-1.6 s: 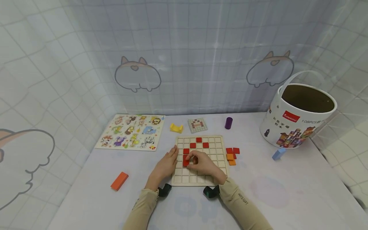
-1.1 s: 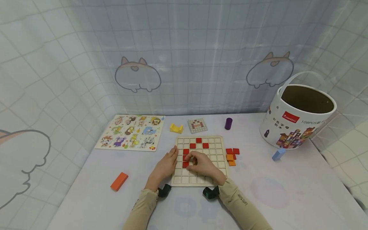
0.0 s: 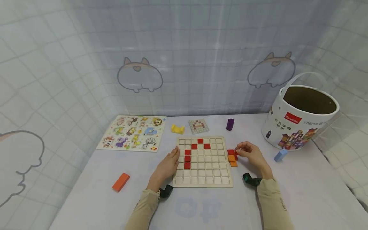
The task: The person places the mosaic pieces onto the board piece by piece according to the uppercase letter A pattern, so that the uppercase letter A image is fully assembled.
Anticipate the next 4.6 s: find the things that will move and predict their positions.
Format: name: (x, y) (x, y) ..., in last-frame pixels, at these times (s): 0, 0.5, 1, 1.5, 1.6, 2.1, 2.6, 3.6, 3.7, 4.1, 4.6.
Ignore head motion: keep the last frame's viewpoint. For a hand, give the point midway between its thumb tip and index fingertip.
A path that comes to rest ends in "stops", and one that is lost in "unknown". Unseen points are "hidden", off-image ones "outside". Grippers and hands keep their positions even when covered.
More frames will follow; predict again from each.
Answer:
orange square mosaic tile: (232, 158) (231, 158) (232, 155) (226, 146) (224, 144) (210, 142) (196, 151) (194, 158) stops
right hand: (233, 150) (229, 159) (229, 156) (223, 147) (221, 146) (207, 144) (193, 152) (189, 160) (189, 160) (192, 155) (213, 143)

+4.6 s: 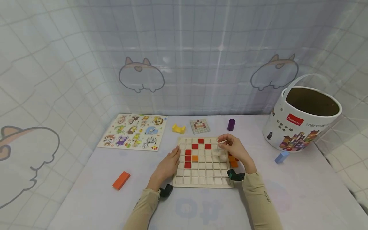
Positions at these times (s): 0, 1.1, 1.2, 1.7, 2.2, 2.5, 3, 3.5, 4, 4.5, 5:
orange square mosaic tile: (232, 158) (232, 158) (232, 159) (232, 158) (232, 153) (230, 149) (220, 145) (209, 149) (203, 156) stops
right hand: (214, 143) (230, 158) (229, 159) (228, 159) (229, 154) (227, 150) (216, 146) (205, 151) (199, 158) stops

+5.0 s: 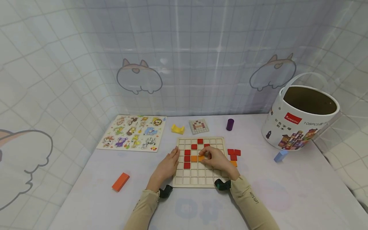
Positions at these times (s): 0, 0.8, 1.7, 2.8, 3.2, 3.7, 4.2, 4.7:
orange square mosaic tile: (234, 164) (234, 164) (234, 164) (232, 163) (232, 164) (232, 155) (220, 144) (214, 150)
right hand: (196, 160) (196, 158) (223, 148) (230, 163) (229, 164) (229, 156) (218, 144) (210, 149)

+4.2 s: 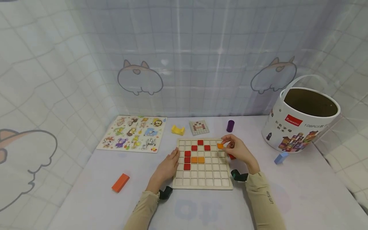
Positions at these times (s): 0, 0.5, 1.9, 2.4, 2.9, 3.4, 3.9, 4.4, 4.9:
orange square mosaic tile: (220, 146) (214, 151) (208, 159) stops
red square mosaic tile: (238, 152) (238, 152) (238, 152) (238, 152) (238, 152) (238, 151) (239, 148) (231, 144) (220, 147)
right hand: (218, 146) (210, 150) (204, 160) (218, 149) (238, 149) (236, 152) (237, 149) (228, 146) (216, 149)

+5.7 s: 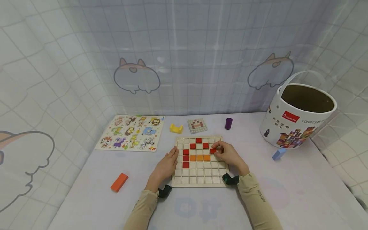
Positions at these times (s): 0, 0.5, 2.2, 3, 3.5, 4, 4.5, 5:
red square mosaic tile: hidden hidden (227, 146) (228, 145) (228, 143) (222, 143) (216, 147) (214, 153)
right hand: (209, 152) (210, 150) (224, 146) (225, 145) (224, 143) (218, 144) (212, 147) (209, 152)

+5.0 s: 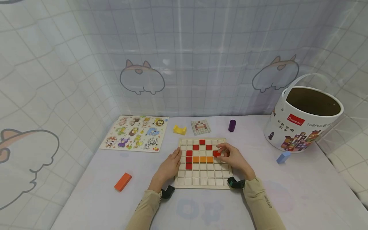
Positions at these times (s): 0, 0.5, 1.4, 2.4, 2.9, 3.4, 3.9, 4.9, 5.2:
red square mosaic tile: hidden hidden (234, 157) (234, 152) (226, 155) (219, 160) (218, 158) (218, 166) (218, 166)
right hand: (213, 153) (212, 157) (232, 155) (231, 152) (223, 156) (217, 160) (215, 159) (212, 168) (210, 168)

